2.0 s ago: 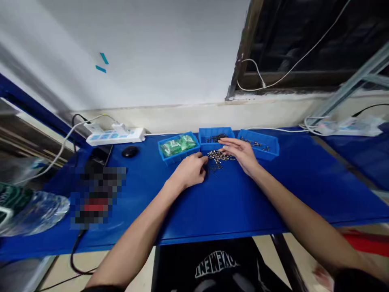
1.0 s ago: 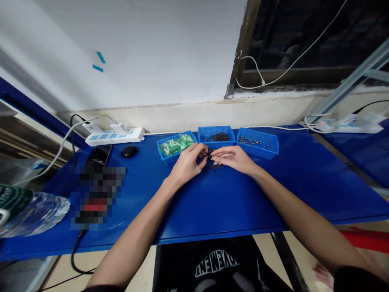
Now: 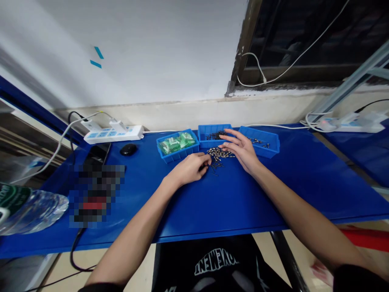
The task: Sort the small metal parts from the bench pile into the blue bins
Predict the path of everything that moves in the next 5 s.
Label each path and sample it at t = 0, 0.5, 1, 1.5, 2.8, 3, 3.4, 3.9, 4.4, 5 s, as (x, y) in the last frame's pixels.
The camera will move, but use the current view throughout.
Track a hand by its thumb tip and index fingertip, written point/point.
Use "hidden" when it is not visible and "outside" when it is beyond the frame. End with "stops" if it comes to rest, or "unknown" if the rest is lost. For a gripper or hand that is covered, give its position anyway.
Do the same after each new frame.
small black screw: (207, 165) (207, 152) (211, 155) hidden hidden hidden hidden hidden hidden hidden
left hand: (204, 167)/(210, 168) (203, 156)/(209, 156) (208, 156)/(211, 152) (211, 167)/(220, 166) (199, 164)/(206, 163) (199, 160)/(204, 163) (201, 159)/(202, 163) (208, 157)/(208, 157) (200, 160)/(206, 162) (203, 154)/(205, 156)
right hand: (221, 144)/(221, 130) (216, 151)/(214, 144) (213, 157)/(211, 154) (223, 141)/(221, 136) (225, 139)/(227, 130) (221, 143)/(221, 138) (216, 150)/(216, 145) (212, 161)/(210, 156) (222, 142)/(221, 132) (216, 152)/(214, 146)

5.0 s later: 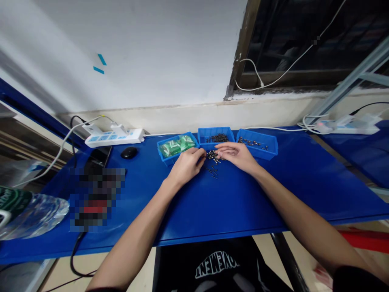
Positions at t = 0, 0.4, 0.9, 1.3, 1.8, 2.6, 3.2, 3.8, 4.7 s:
small black screw: hidden hidden hidden (207, 164) (207, 154) (219, 152) hidden hidden hidden
small black screw: hidden hidden hidden hidden hidden (209, 168) (206, 156) (210, 159) hidden
left hand: (203, 157)/(205, 158) (208, 159)/(208, 160) (204, 166)/(216, 165) (207, 165)/(208, 165) (202, 159)/(206, 160) (206, 170)/(210, 170) (202, 161)/(206, 163) (205, 162)/(207, 163) (204, 158)/(207, 160)
right hand: (216, 155)/(214, 149) (214, 162)/(211, 158) (224, 142)/(222, 134) (223, 143)/(220, 136) (220, 148)/(218, 144) (216, 155)/(215, 152) (213, 158)/(212, 152) (214, 161)/(212, 156) (216, 154)/(214, 148)

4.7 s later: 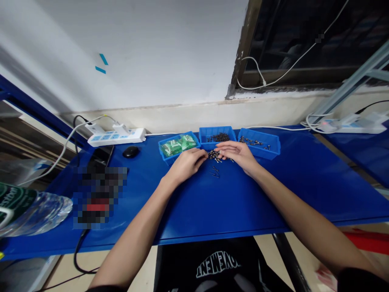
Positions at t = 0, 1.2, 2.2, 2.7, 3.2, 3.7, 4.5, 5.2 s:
small black screw: hidden (210, 169) (212, 157) (221, 149) hidden hidden hidden hidden
small black screw: hidden hidden hidden hidden (208, 163) (210, 156) (218, 153) hidden
left hand: (205, 158)/(208, 160) (207, 170)/(209, 174) (210, 157)/(209, 160) (209, 162)/(213, 162) (207, 164)/(210, 167) (206, 159)/(208, 160) (209, 164)/(211, 165) (208, 162)/(209, 165)
right hand: (217, 154)/(215, 147) (224, 146)/(223, 134) (214, 162)/(213, 156) (219, 152)/(218, 148) (222, 148)/(221, 135) (215, 157)/(214, 152) stops

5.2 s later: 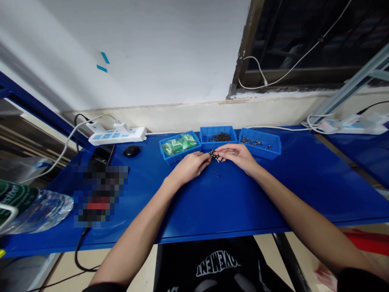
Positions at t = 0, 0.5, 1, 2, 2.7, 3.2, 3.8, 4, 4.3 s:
small black screw: (210, 157) (212, 157) (220, 151) hidden hidden hidden hidden hidden hidden
small black screw: hidden hidden (217, 170) (213, 156) (217, 154) hidden hidden hidden hidden
small black screw: hidden hidden hidden hidden hidden (212, 168) (212, 154) (213, 156) (214, 158)
left hand: (208, 161)/(209, 165) (210, 158)/(209, 159) (216, 172)/(217, 170) (211, 161)/(212, 163) (210, 162)/(210, 163) (211, 169)/(212, 173) (210, 159)/(213, 160) stops
right hand: (217, 155)/(214, 152) (214, 164)/(211, 158) (218, 154)/(217, 151) (216, 157)/(214, 153) (215, 159)/(215, 156) (222, 148)/(220, 135) (216, 157)/(214, 152) (214, 161)/(212, 156) (213, 162)/(212, 158)

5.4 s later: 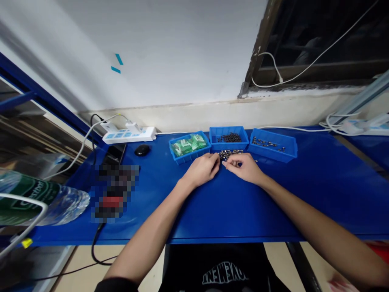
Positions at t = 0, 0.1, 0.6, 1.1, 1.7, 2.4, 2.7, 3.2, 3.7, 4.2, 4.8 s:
small silver metal part: hidden hidden hidden hidden hidden hidden hidden hidden (216, 160) (224, 155) (232, 155)
left hand: (218, 163)/(217, 165) (218, 165)/(217, 166) (218, 165)/(218, 168) (220, 165)/(226, 159) (215, 164)/(221, 160) (221, 162)/(224, 158) (229, 163)/(225, 155) (219, 160)/(223, 158) (214, 164)/(216, 165) (225, 157)/(223, 156) (226, 157)/(226, 158)
right hand: (220, 164)/(229, 172) (220, 167)/(231, 175) (229, 156)/(235, 168) (254, 162)/(249, 161) (255, 142)/(258, 139) (243, 146)/(241, 145) (230, 165)/(225, 161) (251, 140)/(249, 141) (254, 136)/(248, 137) (230, 160)/(228, 155) (232, 157)/(231, 155)

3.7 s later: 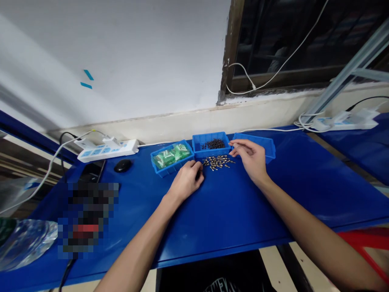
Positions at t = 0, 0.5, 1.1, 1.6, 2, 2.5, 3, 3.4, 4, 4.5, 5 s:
small silver metal part: (202, 168) (207, 163) (214, 162) hidden hidden hidden hidden hidden hidden hidden hidden
small silver metal part: hidden hidden hidden (203, 168) (205, 166) (212, 169) hidden hidden hidden hidden hidden
small silver metal part: hidden hidden hidden hidden hidden hidden hidden (204, 168) (210, 167) (221, 160) (218, 166)
left hand: (200, 173)/(202, 173) (207, 165)/(206, 164) (209, 165)/(209, 165) (200, 170)/(205, 169) (203, 167)/(207, 167) (213, 168)/(207, 162) (205, 171)/(210, 171) (201, 171)/(207, 169) (209, 169)/(206, 158) (207, 176)/(210, 172) (204, 178)/(209, 172)
right hand: (232, 142)/(229, 143) (213, 168)/(211, 162) (214, 165)/(214, 162) (238, 139)/(238, 138) (222, 151)/(223, 149) (212, 172)/(210, 169) (240, 137)/(239, 137) (233, 142)/(232, 140) (212, 172)/(210, 167) (219, 162)/(219, 161) (218, 170)/(216, 167)

